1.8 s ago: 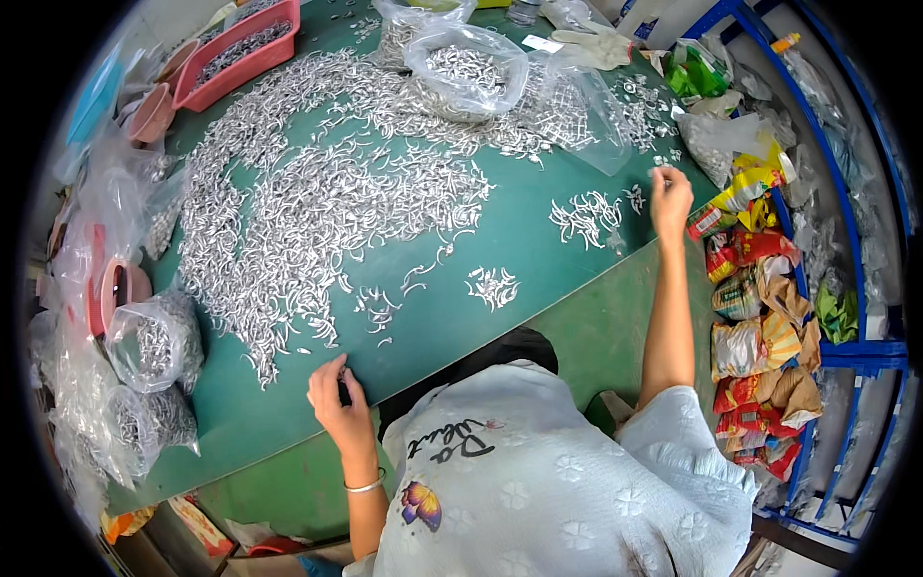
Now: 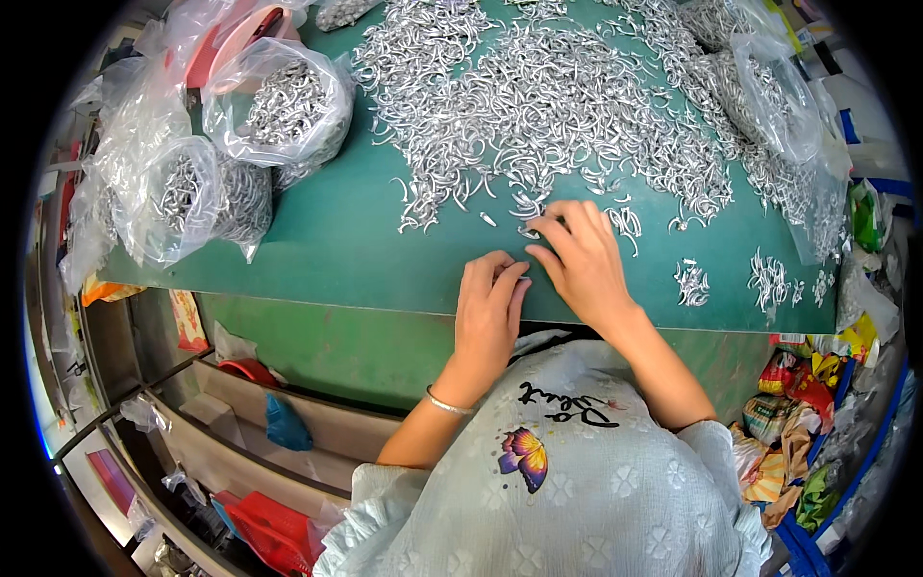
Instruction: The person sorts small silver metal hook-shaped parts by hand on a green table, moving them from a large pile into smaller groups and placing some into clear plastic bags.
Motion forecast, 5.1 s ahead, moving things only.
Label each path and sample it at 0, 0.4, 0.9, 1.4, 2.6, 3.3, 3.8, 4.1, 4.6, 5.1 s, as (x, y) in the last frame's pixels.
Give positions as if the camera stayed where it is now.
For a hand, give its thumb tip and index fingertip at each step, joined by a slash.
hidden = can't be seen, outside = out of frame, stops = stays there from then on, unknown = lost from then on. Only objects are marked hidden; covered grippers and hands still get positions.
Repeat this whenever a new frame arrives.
left hand: (525, 288)/(521, 258) (507, 292)/(503, 253) (474, 278)/(472, 268) (505, 290)/(507, 262) (481, 285)/(491, 271) (492, 282)/(497, 264) stops
right hand: (544, 241)/(545, 229) (563, 238)/(566, 226) (557, 256)/(559, 240) (561, 263)/(556, 248) (584, 234)/(584, 223) (623, 229)/(631, 228) (614, 208)/(613, 198) (612, 209)/(618, 199) (661, 248)/(662, 239) (617, 190)/(618, 178)

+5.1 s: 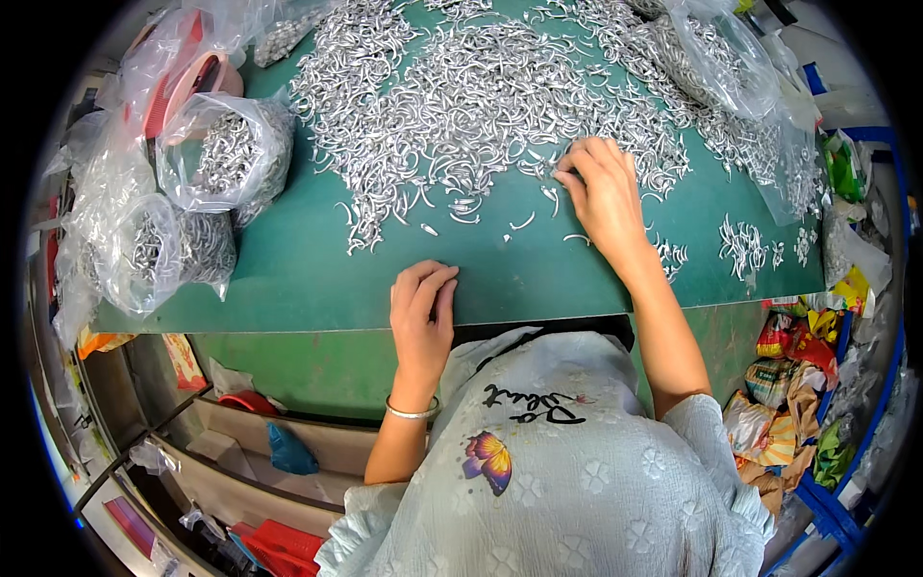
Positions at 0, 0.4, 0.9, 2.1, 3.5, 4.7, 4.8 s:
left hand: (449, 283)/(450, 270) (443, 283)/(448, 271) (447, 282)/(451, 271) (449, 282)/(452, 271) (456, 283)/(453, 269) (483, 286)/(478, 268) (482, 287)/(474, 266)
right hand: (562, 178)/(562, 166) (590, 179)/(595, 174) (582, 195)/(581, 185) (613, 219)/(619, 218) (560, 188)/(567, 184) (562, 174)/(566, 168) (541, 205)/(545, 200)

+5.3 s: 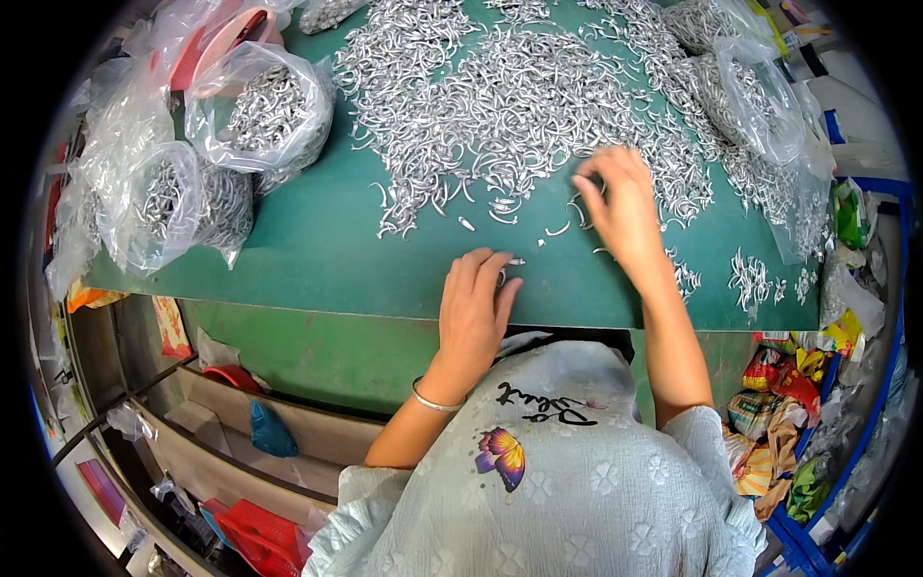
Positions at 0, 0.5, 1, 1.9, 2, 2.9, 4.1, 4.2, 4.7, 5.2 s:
left hand: (516, 285)/(516, 257) (495, 285)/(492, 267) (486, 288)/(486, 269) (482, 286)/(480, 265) (481, 286)/(480, 265) (470, 284)/(475, 269) (504, 293)/(504, 272) (491, 287)/(494, 273) (460, 276)/(459, 260) (434, 264)/(436, 251)
right hand: (583, 186)/(592, 179) (563, 215)/(561, 200) (669, 265)/(673, 261) (555, 258)/(560, 256) (547, 254)/(550, 248) (693, 280)/(697, 273) (553, 264)/(552, 250) (519, 248)/(522, 233) (672, 282)/(678, 279) (566, 249)/(572, 228)

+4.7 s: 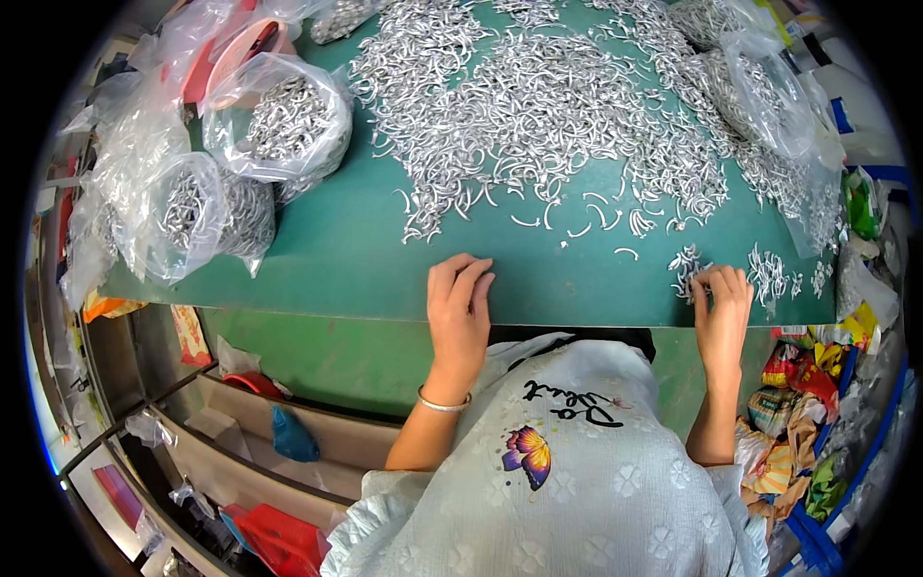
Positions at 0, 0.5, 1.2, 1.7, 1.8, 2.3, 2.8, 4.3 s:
left hand: (485, 277)/(484, 261) (458, 266)/(460, 253) (526, 259)/(529, 248) (425, 277)/(419, 261) (398, 276)/(393, 263) (423, 259)/(404, 230) (442, 255)/(434, 238) (414, 232)/(404, 214)
right hand: (692, 281)/(698, 278) (589, 250)/(594, 229) (612, 256)/(617, 239) (564, 261)/(568, 230) (553, 260)/(554, 227) (483, 237)/(473, 221) (488, 214)/(477, 186) (500, 210)/(498, 200)

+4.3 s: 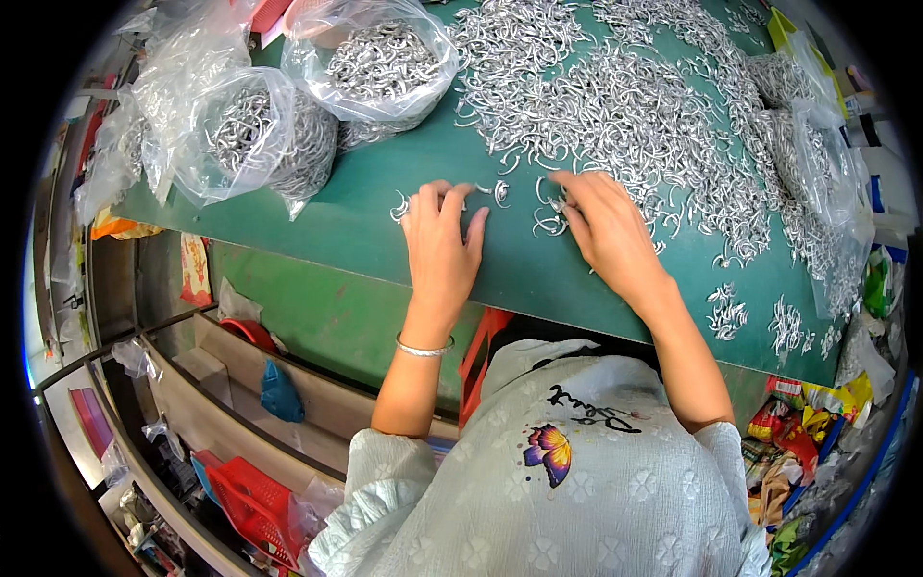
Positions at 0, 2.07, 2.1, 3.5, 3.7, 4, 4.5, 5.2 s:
small silver metal hook: hidden hidden hidden (569, 232) (500, 232) (403, 209) hidden hidden
left hand: (477, 211)/(472, 191) (575, 238)/(581, 219) (573, 238)/(579, 219) (563, 239)/(561, 225) (508, 250)/(503, 233) (407, 222)/(404, 217) (424, 215)/(418, 195) (465, 237)/(462, 204)
right hand: (568, 209)/(570, 199) (629, 240)/(640, 221) (634, 242)/(645, 225) (572, 236)/(580, 226) (508, 236)/(512, 226) (550, 222)/(541, 207) (614, 224)/(619, 212) (597, 223)/(594, 204)

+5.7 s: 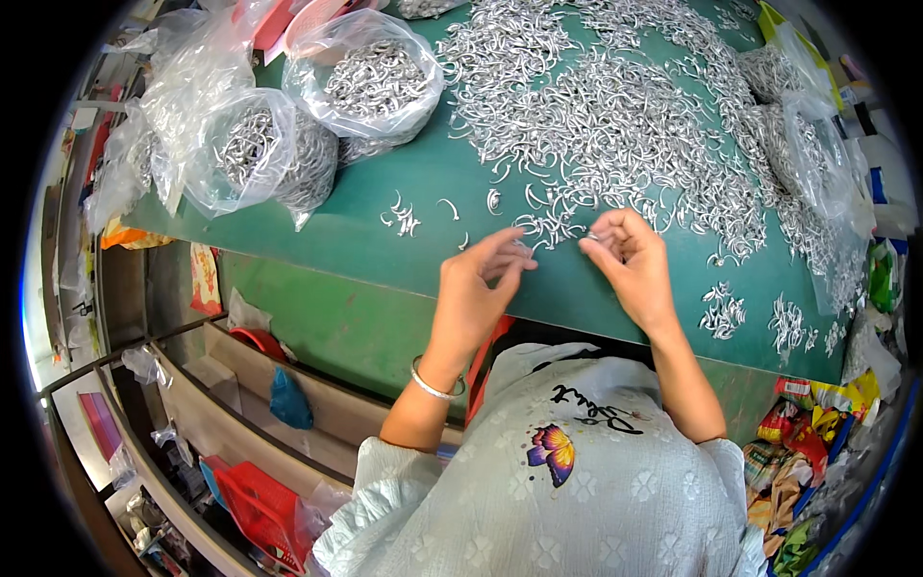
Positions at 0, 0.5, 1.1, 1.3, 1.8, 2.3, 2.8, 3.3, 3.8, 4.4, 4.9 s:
small silver metal hook: hidden hidden hidden hidden hidden hidden hidden (555, 262) (596, 272) (698, 289) hidden
left hand: (512, 262)/(519, 228) (397, 228)/(405, 203) (531, 240)/(531, 216) (551, 243)/(553, 220) (537, 249)/(537, 228) (528, 249)/(530, 223) (535, 241)/(535, 231) (551, 263)/(555, 252) (588, 275)/(587, 268) (625, 287)/(635, 261) (615, 279)/(627, 265)
right hand: (586, 243)/(589, 237) (624, 226)/(623, 218) (607, 217)/(607, 211) (584, 220)/(578, 209) (581, 218)/(581, 210) (719, 299)/(725, 290) (605, 247)/(610, 215) (586, 234)/(590, 225) (602, 281)/(600, 260) (696, 294)/(695, 284) (664, 228)/(667, 221)

